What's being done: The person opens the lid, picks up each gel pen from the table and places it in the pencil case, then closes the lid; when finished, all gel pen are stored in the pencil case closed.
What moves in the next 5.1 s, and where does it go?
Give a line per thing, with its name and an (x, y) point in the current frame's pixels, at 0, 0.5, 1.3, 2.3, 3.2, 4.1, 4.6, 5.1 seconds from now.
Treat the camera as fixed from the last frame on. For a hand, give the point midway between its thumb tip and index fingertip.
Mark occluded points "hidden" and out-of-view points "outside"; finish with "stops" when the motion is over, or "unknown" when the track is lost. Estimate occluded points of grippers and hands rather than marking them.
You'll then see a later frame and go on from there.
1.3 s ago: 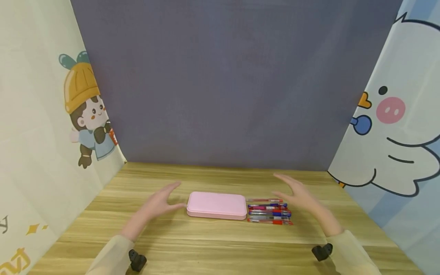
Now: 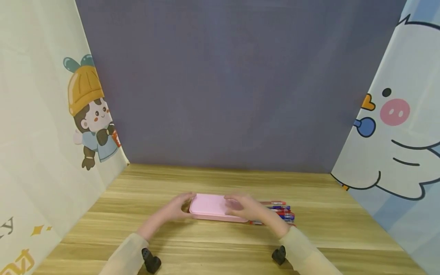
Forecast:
pink pencil case: (219, 207) (219, 207) (213, 202) (211, 201) (216, 204) stops
left hand: (196, 208) (197, 208) (197, 199) (197, 201) (194, 212) stops
right hand: (226, 207) (225, 214) (223, 205) (225, 201) (236, 185) (242, 183) (241, 186) (249, 185)

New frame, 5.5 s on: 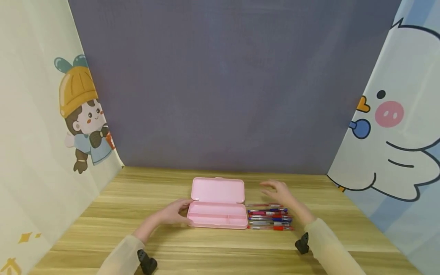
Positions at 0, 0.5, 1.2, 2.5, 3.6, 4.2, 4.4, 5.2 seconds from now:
clear gel pen with red cap: (263, 205) (263, 205) (264, 205) (259, 195) (225, 199) (219, 205) stops
right hand: (264, 189) (274, 200) (276, 208) (271, 199) (237, 201) (232, 206) stops

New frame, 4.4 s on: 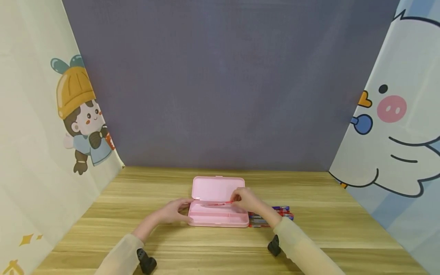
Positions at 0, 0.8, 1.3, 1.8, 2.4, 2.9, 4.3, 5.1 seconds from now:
right hand: (233, 204) (233, 205) (235, 204) (234, 209) (233, 208) (234, 204) (271, 197) (285, 206)

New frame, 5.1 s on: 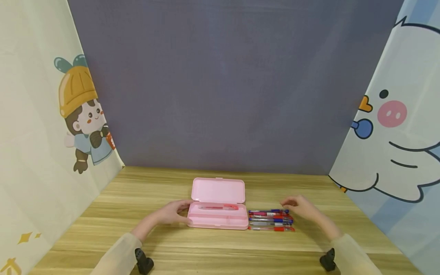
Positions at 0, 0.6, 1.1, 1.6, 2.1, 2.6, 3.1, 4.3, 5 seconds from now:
clear gel pen with blue cap: (268, 211) (266, 206) (267, 204) (263, 196) (249, 194) (237, 195) (225, 202) (217, 210) (218, 210)
right hand: (285, 208) (286, 210) (285, 210) (280, 200) (268, 198) (255, 198) (244, 203) (236, 211) (235, 210)

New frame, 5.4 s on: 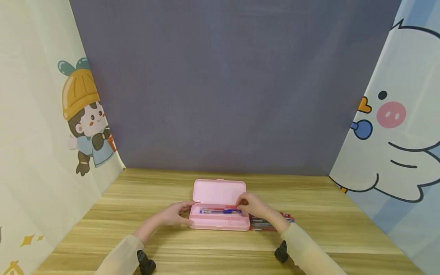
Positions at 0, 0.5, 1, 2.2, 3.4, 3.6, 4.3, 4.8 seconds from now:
crimson and white click gel pen: (268, 213) (268, 213) (268, 213) (268, 213) (269, 208) (269, 204) (257, 199) (244, 199)
right hand: (239, 209) (247, 205) (260, 205) (283, 212) (285, 211) (286, 208) (274, 203) (260, 202)

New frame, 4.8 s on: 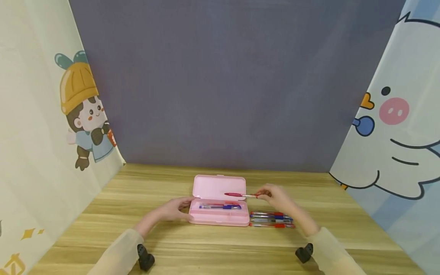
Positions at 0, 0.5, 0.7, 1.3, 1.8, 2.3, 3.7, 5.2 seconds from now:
crimson and white click gel pen: (243, 196) (231, 200) (227, 203) (219, 208) stops
right hand: (259, 198) (246, 200) (242, 202) (234, 208) (235, 210) (236, 209) (262, 203) (288, 215)

